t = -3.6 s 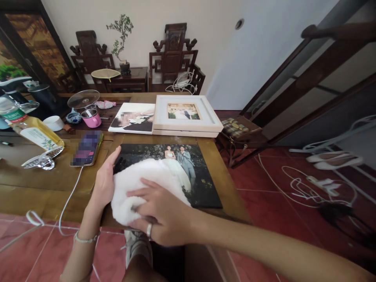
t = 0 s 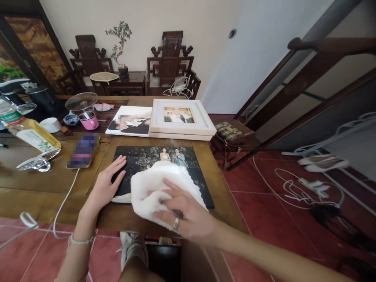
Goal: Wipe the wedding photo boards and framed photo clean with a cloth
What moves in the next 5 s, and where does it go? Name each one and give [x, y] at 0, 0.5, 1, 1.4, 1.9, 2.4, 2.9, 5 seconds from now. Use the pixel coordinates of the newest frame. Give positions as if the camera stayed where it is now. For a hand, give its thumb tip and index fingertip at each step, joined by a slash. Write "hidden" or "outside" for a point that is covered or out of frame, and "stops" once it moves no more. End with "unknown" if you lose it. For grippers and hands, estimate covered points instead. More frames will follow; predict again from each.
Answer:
white fluffy cloth: [162, 188] [157, 153] [156, 172] [144, 164] [166, 160] [136, 149] [195, 168] hidden
left hand: [126, 171]/[129, 161] [126, 171]/[128, 161] [126, 172]/[129, 161] [110, 168]/[115, 152] [125, 172]/[129, 163] [124, 172]/[128, 164] [121, 169]/[121, 155] [125, 170]/[125, 166]
right hand: [154, 213]/[166, 227] [144, 155]/[164, 164] [149, 179]/[170, 191] [128, 178]/[144, 188] [158, 162]/[177, 173] [124, 149]/[138, 159] [186, 178]/[195, 190] unknown

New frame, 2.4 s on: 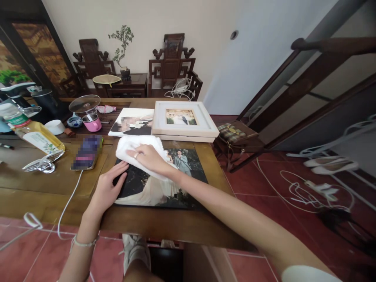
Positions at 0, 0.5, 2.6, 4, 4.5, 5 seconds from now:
white fluffy cloth: [139, 151] [198, 171] hidden [190, 161] [199, 187] [186, 152]
left hand: [127, 174]/[131, 166] [124, 171]/[124, 157] [127, 172]/[127, 168] [137, 184]/[137, 165] [135, 179]/[136, 162] [135, 179]/[135, 162]
right hand: [127, 151]/[141, 161] [189, 180]/[198, 193] unknown

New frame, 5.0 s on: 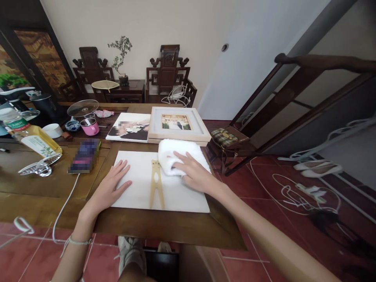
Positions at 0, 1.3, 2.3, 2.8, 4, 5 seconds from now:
white fluffy cloth: [181, 155] [184, 195] [158, 185] [150, 186] [159, 163] [189, 174]
right hand: [191, 177]/[171, 172] [189, 227]/[166, 219] [160, 214]/[143, 210] [143, 215]/[130, 211] [161, 184]/[146, 178] [205, 199]/[182, 198]

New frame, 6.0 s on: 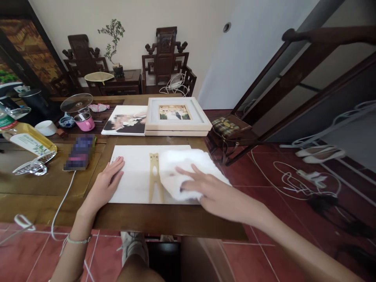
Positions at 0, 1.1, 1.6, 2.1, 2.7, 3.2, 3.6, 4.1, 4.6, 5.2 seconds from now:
white fluffy cloth: [189, 171] [169, 198] [157, 155] [153, 166] [140, 197] [145, 147] [139, 145] [189, 162] [184, 161] [185, 175]
left hand: [125, 172]/[128, 161] [125, 173]/[128, 161] [125, 172]/[128, 161] [125, 172]/[128, 161] [112, 172]/[119, 154] [124, 174]/[126, 161] stops
right hand: [209, 198]/[182, 198] [183, 234]/[153, 233] [153, 180]/[138, 173] [152, 191]/[136, 185] [141, 228]/[130, 226] [146, 163]/[132, 163] [137, 159]/[124, 160] [198, 187]/[178, 182] [196, 185]/[173, 182] [201, 204]/[176, 202]

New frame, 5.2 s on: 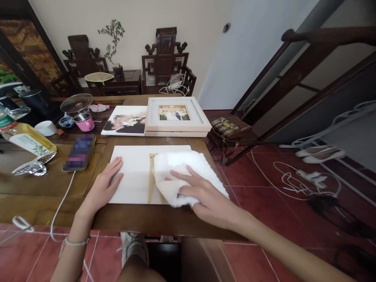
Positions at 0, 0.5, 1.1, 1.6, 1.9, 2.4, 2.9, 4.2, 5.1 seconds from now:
white fluffy cloth: [184, 175] [176, 149] [180, 155] [193, 193] [182, 168] [169, 179] [162, 159] [146, 194] [135, 196]
right hand: [201, 204]/[176, 202] [185, 173]/[163, 168] [194, 175]/[174, 174] [218, 229]/[191, 232] [196, 195]/[171, 189] [178, 211]/[153, 205] [163, 187]/[143, 176] [130, 232]/[131, 223] [144, 228]/[123, 218]

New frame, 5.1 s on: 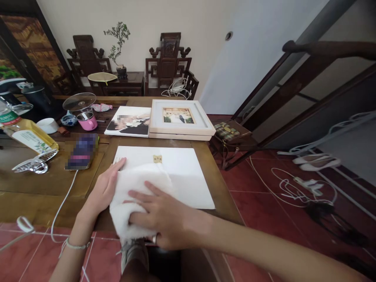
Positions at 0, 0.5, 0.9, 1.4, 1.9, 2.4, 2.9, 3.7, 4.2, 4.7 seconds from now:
white fluffy cloth: [140, 197] [137, 148] [166, 149] [202, 190] [182, 147] [199, 194] [186, 154] [173, 155] [165, 180] [155, 176]
left hand: [118, 171]/[125, 159] [127, 174]/[131, 162] stops
right hand: [149, 232]/[128, 220] [136, 160]/[121, 156] [168, 160]/[154, 152] [227, 221]/[194, 216] [193, 164]/[173, 160] [231, 218]/[199, 220] [198, 168]/[179, 168] [176, 171]/[156, 163] [177, 210]/[153, 202] [144, 202]/[135, 196]

